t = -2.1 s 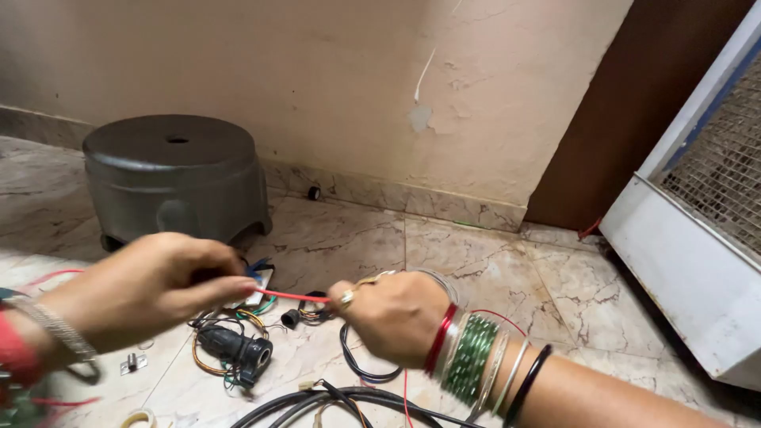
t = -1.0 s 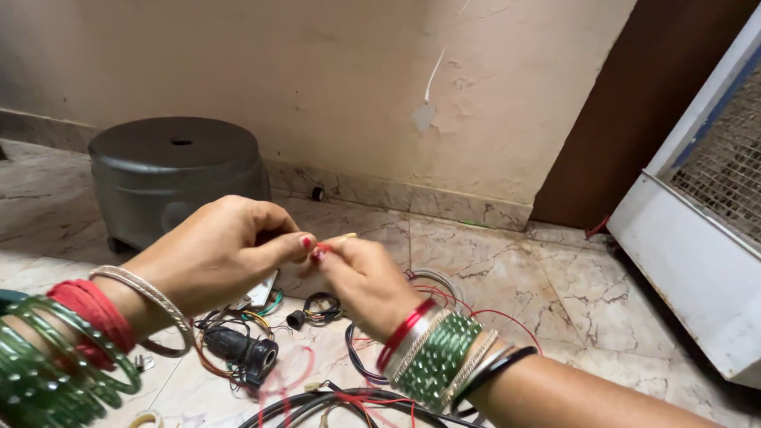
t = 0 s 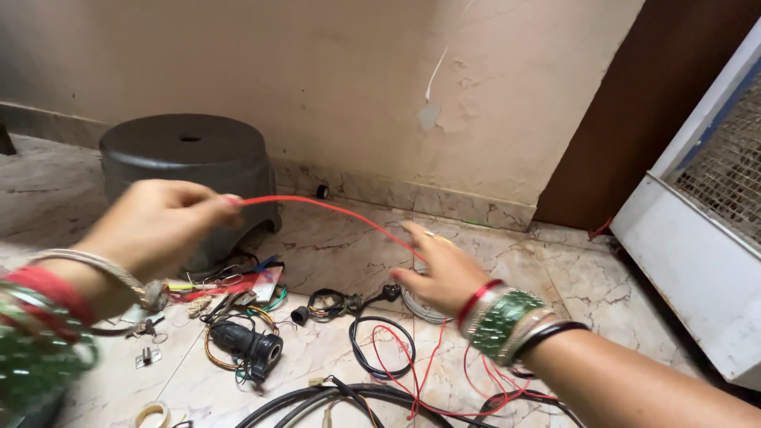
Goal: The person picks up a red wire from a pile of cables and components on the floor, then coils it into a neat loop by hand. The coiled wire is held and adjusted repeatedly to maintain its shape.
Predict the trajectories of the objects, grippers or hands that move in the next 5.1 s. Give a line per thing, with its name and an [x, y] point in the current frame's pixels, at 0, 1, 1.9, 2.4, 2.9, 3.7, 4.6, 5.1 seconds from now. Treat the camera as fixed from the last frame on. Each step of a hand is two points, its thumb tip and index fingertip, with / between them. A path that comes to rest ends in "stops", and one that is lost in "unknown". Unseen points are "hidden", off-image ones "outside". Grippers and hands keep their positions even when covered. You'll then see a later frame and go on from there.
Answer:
red wire: [321, 204] [311, 270] [315, 261] [322, 296] [337, 284] [370, 317] [413, 284] [399, 308]
tangle of long black cables: [339, 398] [339, 398] [339, 398] [339, 398] [339, 398] [330, 392] [409, 373] [340, 398]
left hand: [233, 206]/[230, 225] [243, 275]/[228, 287] [200, 258]/[200, 263] [304, 273]/[309, 287] [323, 288]/[318, 279] outside/[259, 419] [392, 325]/[397, 322] outside
right hand: [397, 273]/[408, 222] [384, 269]/[383, 270] [431, 267]/[438, 269] [380, 331]/[364, 288] [331, 306]/[343, 276] [357, 345]/[373, 315] [413, 301]/[432, 276] [393, 329]/[401, 287]

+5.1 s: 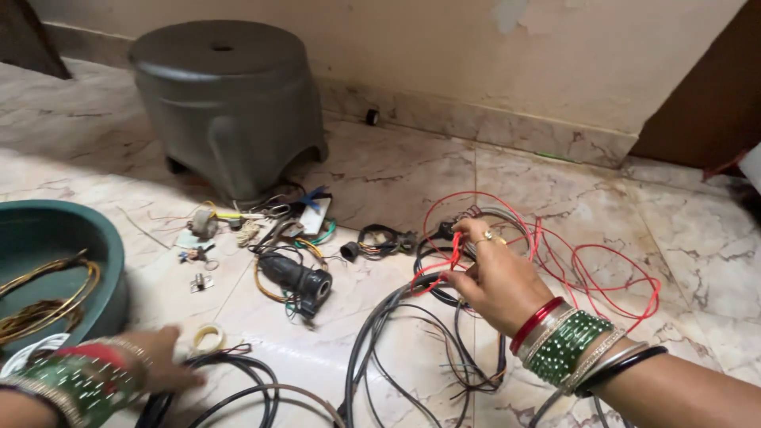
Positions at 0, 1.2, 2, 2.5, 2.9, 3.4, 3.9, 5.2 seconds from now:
red wire: [455, 250] [428, 260] [456, 263] [515, 273] [524, 284] [535, 252] [533, 212] outside
tangle of long black cables: [386, 333] [386, 333] [386, 333] [409, 334] [427, 341] [415, 327] [389, 318] [389, 318]
coiled black cable bundle: [178, 386] hidden [212, 366] stops
left hand: [199, 374]/[174, 351] outside outside/[396, 375] outside outside outside [437, 197]/[432, 196] outside
right hand: [447, 274]/[459, 225] [420, 288]/[434, 244] [454, 289]/[465, 244] [510, 296]/[524, 253] [522, 308]/[531, 257] [534, 271]/[550, 223] [526, 227]/[554, 191] outside

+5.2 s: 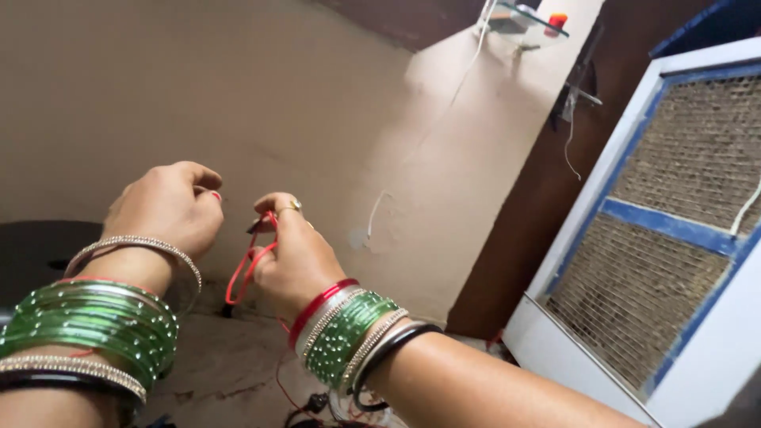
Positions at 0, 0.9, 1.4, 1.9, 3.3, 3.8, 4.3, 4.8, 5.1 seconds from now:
red wire: [253, 256] [459, 9] outside hidden [269, 356] outside outside outside outside
left hand: [212, 193]/[215, 181] outside unknown
right hand: [263, 245]/[263, 202] outside unknown

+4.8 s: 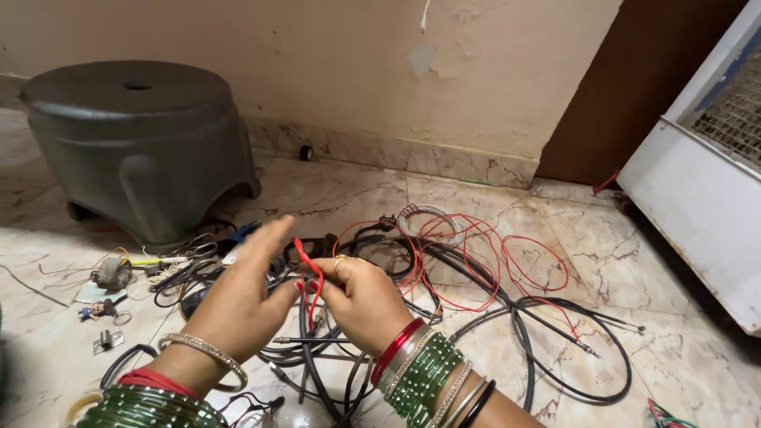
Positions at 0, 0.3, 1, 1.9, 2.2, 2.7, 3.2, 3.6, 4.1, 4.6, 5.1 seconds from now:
red wire: [310, 276] [305, 281] [299, 247] [314, 261] [319, 256] [268, 260] [283, 258] [289, 264] [300, 241] [266, 219] [232, 270]
left hand: [297, 276]/[286, 220] [287, 280]/[284, 267] [266, 247]/[259, 241] [286, 274]/[286, 274] [280, 264]/[285, 271] [228, 245]/[211, 252] [240, 263]/[251, 257] [246, 263]/[254, 268] [192, 217]/[201, 237] [148, 202]/[167, 215] [155, 199]/[168, 208]
right hand: [319, 281]/[303, 264] [313, 284]/[303, 272] [323, 270]/[327, 265] [348, 250]/[339, 266] [351, 240]/[336, 254] [288, 274]/[277, 264] [316, 277]/[314, 273] [324, 278]/[313, 279] [399, 209]/[380, 218] [368, 215]/[359, 223] [262, 285]/[265, 295]

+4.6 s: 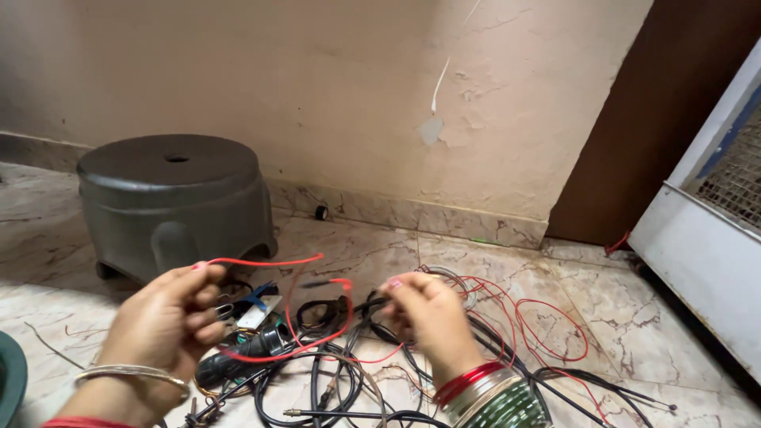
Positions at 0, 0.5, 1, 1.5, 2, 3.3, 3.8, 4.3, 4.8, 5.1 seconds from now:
red wire: [297, 285] [267, 338] [251, 322] [318, 333] [321, 283] [355, 289] [301, 336] [341, 255] [620, 30] outside
left hand: [194, 269]/[210, 281] [202, 267]/[213, 275] [159, 289]/[159, 287] [301, 332]/[285, 344] [251, 294]/[239, 301] [341, 368]/[338, 351] [293, 318]/[274, 319] [197, 283]/[186, 295] [101, 180]/[94, 202] [191, 90]/[180, 89]
right hand: [396, 284]/[386, 292] [297, 356]/[297, 365] [341, 334]/[342, 331] [345, 330]/[349, 331] [392, 288]/[391, 300] [358, 309]/[354, 263] [317, 318]/[313, 359] [401, 250]/[392, 272] outside outside

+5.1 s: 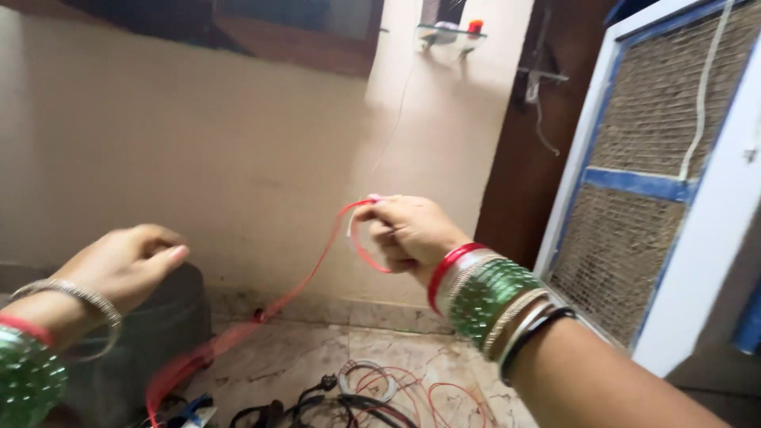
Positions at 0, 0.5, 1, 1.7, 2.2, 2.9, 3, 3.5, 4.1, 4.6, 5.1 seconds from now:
red wire: [351, 216] [290, 188] [261, 203] [246, 332] [244, 368] [296, 330] [299, 331] [251, 329] [211, 351] [227, 341] [229, 331]
left hand: [189, 249]/[177, 245] [273, 163]/[294, 178] [224, 176]/[235, 201] [224, 303]/[226, 322] [221, 341]/[223, 348] [209, 418]/[220, 427] [235, 419]/[234, 424] [221, 385]/[212, 382] [210, 302]/[211, 302] [199, 322]/[218, 334] [201, 301]/[218, 314]
right hand: [369, 201]/[363, 217] [304, 157]/[312, 182] [275, 159]/[238, 192] [259, 301]/[255, 314] [272, 329]/[260, 340] [310, 294]/[304, 294] [308, 296]/[303, 287] [239, 333]/[229, 315] [233, 319]/[216, 347] [264, 296]/[256, 320] [268, 292]/[249, 314]

